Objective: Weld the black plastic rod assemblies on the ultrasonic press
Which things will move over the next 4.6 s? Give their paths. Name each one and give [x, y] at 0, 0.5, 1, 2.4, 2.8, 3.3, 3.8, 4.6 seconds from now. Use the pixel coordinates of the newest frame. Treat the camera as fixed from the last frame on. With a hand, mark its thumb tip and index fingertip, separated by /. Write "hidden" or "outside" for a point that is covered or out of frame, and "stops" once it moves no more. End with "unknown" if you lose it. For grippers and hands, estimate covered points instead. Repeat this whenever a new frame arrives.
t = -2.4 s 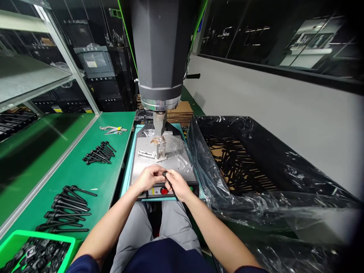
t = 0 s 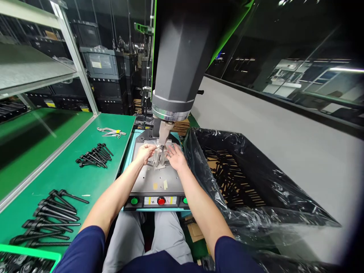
clear plastic film: [162, 149] [168, 146] [169, 148] [189, 156] [180, 148] [180, 149] [179, 150] [178, 152]
left hand: [158, 146]/[153, 147] [155, 146]/[150, 146] [153, 147]/[149, 147] [185, 150]/[182, 151] [179, 151]/[178, 155] [179, 151]/[174, 151] unknown
right hand: [173, 145]/[174, 145] [180, 141]/[181, 143] [183, 146]/[184, 148] [186, 141]/[191, 146] [185, 140]/[187, 144] [185, 135]/[186, 137] [187, 132]/[187, 134] [181, 132]/[183, 133]

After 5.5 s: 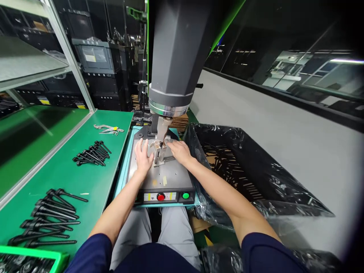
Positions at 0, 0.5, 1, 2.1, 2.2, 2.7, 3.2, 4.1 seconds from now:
left hand: [152, 152]/[149, 143] [152, 145]/[156, 142] [151, 150]/[155, 149] [145, 155]/[148, 152] [144, 156]/[147, 152] [143, 158]/[141, 151] [133, 200]/[123, 192] [129, 195]/[124, 191]
right hand: [171, 147]/[166, 144] [172, 149]/[167, 146] [176, 153]/[170, 150] [181, 172]/[175, 170] [181, 176]/[175, 174] [177, 184]/[172, 184] [189, 200]/[196, 196] [189, 197]/[193, 192]

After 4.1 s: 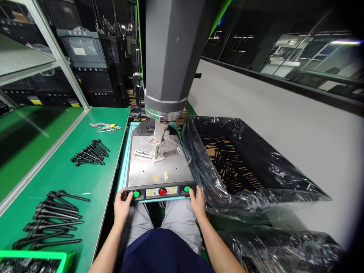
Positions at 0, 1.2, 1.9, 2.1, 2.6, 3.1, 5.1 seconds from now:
black plastic rod assembly: [157, 149] [157, 149] [158, 146] [164, 164] [156, 169] [109, 167] hidden
left hand: [131, 192]/[126, 189] [150, 140]/[151, 136] [148, 136]/[150, 134] [147, 146]/[147, 145] [146, 173]/[147, 168] [115, 174]/[114, 175] outside
right hand: [191, 190]/[194, 185] [164, 158]/[162, 153] [162, 143]/[161, 141] [163, 165]/[164, 159] [154, 170]/[156, 163] [148, 172]/[149, 166] unknown

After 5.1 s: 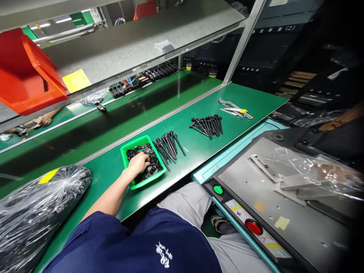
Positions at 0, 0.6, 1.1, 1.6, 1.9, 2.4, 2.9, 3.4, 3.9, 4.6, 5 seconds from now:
clear plastic film: [316, 171] [316, 171] [316, 171] [316, 171] [316, 171] [316, 171] [316, 171] [316, 171] [339, 181] [330, 172] [324, 172]
black plastic rod assembly: hidden hidden [262, 243] [259, 231] [260, 236] [263, 234] [263, 233] [302, 253] [335, 195] outside [354, 176]
small black plastic cap: hidden hidden [246, 207] [240, 199] [243, 205] [245, 205] [251, 206] [298, 219] [348, 187] outside outside
left hand: [149, 163]/[149, 163] [214, 219]/[218, 212] [246, 210]/[248, 200] [240, 207]/[242, 198] [240, 210]/[244, 203] [244, 208]/[246, 201] [251, 209]/[251, 203] [293, 227]/[298, 211] [335, 170]/[319, 165] [341, 162]/[326, 158] [334, 164]/[318, 159]

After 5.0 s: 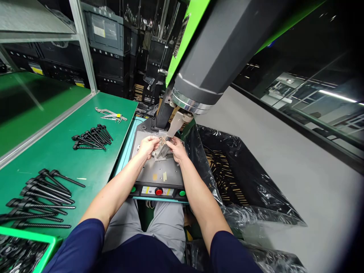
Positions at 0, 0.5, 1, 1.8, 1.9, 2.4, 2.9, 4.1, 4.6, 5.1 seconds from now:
left hand: [161, 140]/[157, 140] [160, 139]/[157, 139] [156, 140]/[154, 138] [156, 145]/[152, 137] [157, 146]/[152, 139] [156, 148]/[152, 142] [133, 173]/[126, 166] [128, 183]/[123, 177] [160, 151]/[157, 149] [164, 141]/[162, 139]
right hand: [166, 142]/[169, 137] [168, 139]/[167, 138] [186, 144]/[182, 142] [187, 147]/[181, 146] [186, 148]/[180, 147] [183, 151]/[180, 151] [186, 187]/[190, 184] [185, 194]/[189, 187] [174, 178]/[172, 175] [170, 146]/[172, 141]

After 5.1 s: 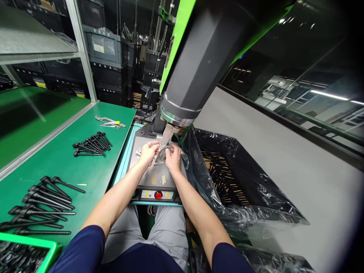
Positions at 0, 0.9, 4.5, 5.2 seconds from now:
clear plastic film: [163, 149] [160, 152] hidden [138, 155]
black plastic rod assembly: [164, 151] [162, 166] hidden hidden
small black plastic cap: hidden hidden outside [105, 219]
left hand: [161, 145]/[158, 143] [152, 155]/[151, 150] outside [104, 224]/[108, 216]
right hand: [167, 150]/[169, 144] [162, 167]/[165, 161] unknown

